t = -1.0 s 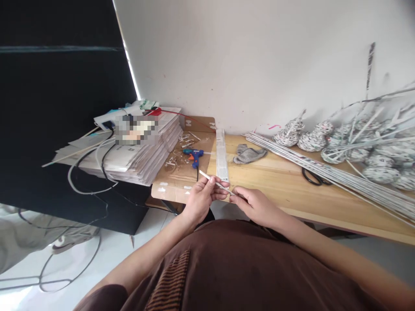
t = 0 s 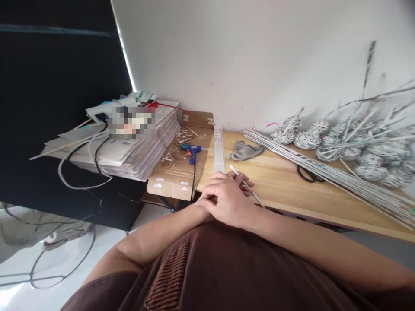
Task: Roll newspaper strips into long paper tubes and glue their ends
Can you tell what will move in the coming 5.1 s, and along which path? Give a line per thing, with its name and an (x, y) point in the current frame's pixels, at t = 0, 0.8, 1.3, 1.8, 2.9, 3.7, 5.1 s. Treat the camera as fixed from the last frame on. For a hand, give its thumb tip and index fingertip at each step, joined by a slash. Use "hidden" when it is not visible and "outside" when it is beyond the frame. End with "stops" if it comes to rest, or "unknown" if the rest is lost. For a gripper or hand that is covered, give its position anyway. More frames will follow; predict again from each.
long rolled newspaper tube: (259, 202) (254, 199) (255, 192) (264, 208) (258, 207) (262, 197) (236, 188)
left hand: (227, 173)/(222, 183) (241, 163)/(242, 169) (244, 165)/(244, 171) (220, 163)/(223, 168) (228, 185)/(227, 183) (219, 174)/(220, 173) (230, 181)/(228, 180)
right hand: (192, 207)/(198, 211) (261, 163)/(260, 155) (218, 208)/(210, 219) (246, 188)/(241, 202) (235, 191)/(235, 203) (238, 190)/(238, 194) (239, 190)/(237, 201)

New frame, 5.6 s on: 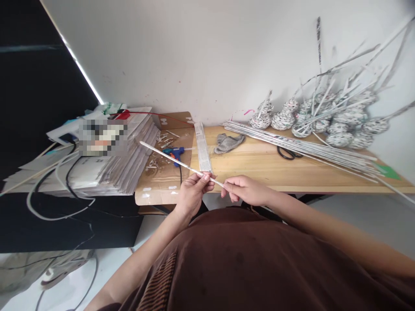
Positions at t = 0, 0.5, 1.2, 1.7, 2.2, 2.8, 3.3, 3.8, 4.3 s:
right hand: (224, 183)/(225, 196) (223, 184)/(225, 192) (228, 182)/(229, 189) (223, 186)/(228, 191) (223, 184)/(227, 192) (225, 182)/(228, 199) stops

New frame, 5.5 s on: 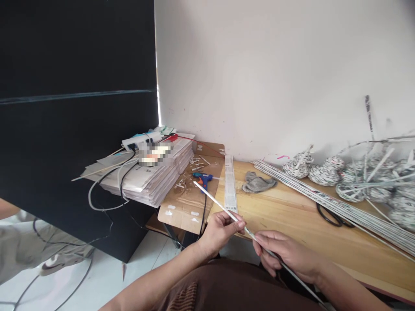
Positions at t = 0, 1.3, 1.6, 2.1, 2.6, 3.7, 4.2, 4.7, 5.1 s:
long rolled newspaper tube: (250, 233) (257, 234) (259, 235) (259, 223) (263, 219) (260, 219) (259, 219) (254, 212) (253, 211)
left hand: (244, 222)/(244, 221) (244, 220)/(242, 217) (249, 223)/(247, 221) (251, 211)/(249, 211) (258, 212)/(254, 213) (259, 215)/(256, 213) (258, 214)/(255, 215) (256, 209)/(253, 209) (258, 209)/(255, 210)
right hand: (255, 231)/(255, 250) (255, 232)/(254, 244) (258, 231)/(256, 247) (264, 222)/(261, 240) (266, 218)/(260, 234) (262, 218)/(259, 231) (264, 224)/(266, 237) (262, 221)/(264, 228) (263, 217)/(262, 224)

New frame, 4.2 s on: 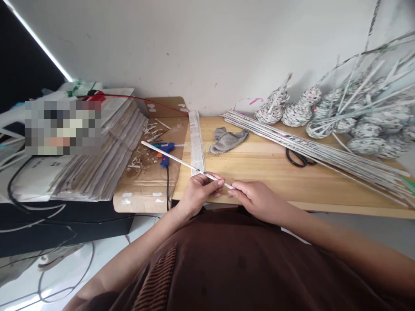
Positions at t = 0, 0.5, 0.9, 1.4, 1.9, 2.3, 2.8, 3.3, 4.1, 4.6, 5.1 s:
long rolled newspaper tube: (227, 185) (221, 179) (219, 178) (212, 157) (227, 134) (222, 135) (222, 138) (221, 139) (223, 141) stops
left hand: (224, 182)/(223, 181) (221, 178)/(219, 177) (223, 176)/(222, 176) (214, 152)/(212, 154) (224, 127)/(222, 128) (221, 133)/(221, 132) (222, 134)/(221, 135) (224, 137)/(223, 138) (225, 140)/(224, 141) stops
right hand: (231, 191)/(235, 200) (231, 187)/(234, 190) (230, 183)/(231, 188) (267, 156)/(264, 155) (261, 156)/(261, 155) (250, 151)/(250, 157) (248, 151)/(246, 157) (245, 151)/(243, 159) (244, 153)/(242, 163) (239, 153)/(238, 161) (237, 152)/(238, 162)

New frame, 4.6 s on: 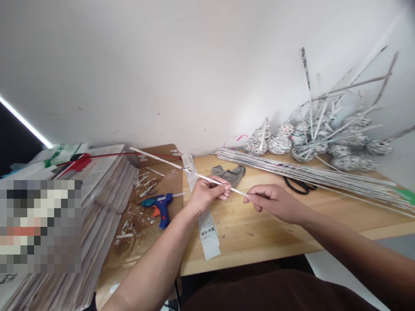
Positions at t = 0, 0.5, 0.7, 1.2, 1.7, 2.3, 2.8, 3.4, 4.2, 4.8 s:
long rolled newspaper tube: (227, 187) (227, 187) (227, 187) (230, 188) (232, 188) (233, 188) (234, 190) (238, 183) (238, 188) (239, 188)
right hand: (247, 197)/(247, 205) (245, 197)/(248, 206) (246, 195)/(247, 206) (245, 195)/(248, 203) (246, 193)/(248, 205) (246, 193)/(249, 203) (245, 194)/(246, 205) (251, 188)/(250, 189) (246, 190)/(245, 201) (244, 191)/(245, 196)

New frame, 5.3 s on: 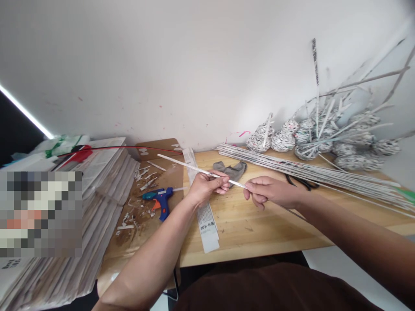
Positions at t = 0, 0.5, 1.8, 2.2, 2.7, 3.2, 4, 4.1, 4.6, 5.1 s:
long rolled newspaper tube: (243, 187) (244, 187) (246, 189) (247, 189) (247, 183) (249, 183) (258, 185) (262, 184) (269, 177) (256, 195)
left hand: (229, 178)/(227, 177) (228, 177)/(226, 176) (226, 177)/(224, 176) (229, 180)/(226, 179) (227, 177)/(225, 176) (221, 171)/(220, 170) (209, 163)/(210, 165) (201, 160)/(205, 162) (197, 156)/(207, 153) (155, 150)/(183, 136)
right hand: (244, 185)/(245, 198) (243, 189)/(244, 195) (240, 186)/(241, 198) (239, 189)/(244, 195) (238, 185)/(239, 187) (236, 182)/(239, 188) (243, 181)/(247, 189) (250, 180)/(253, 187) (199, 130)/(202, 127) (165, 200)/(166, 165)

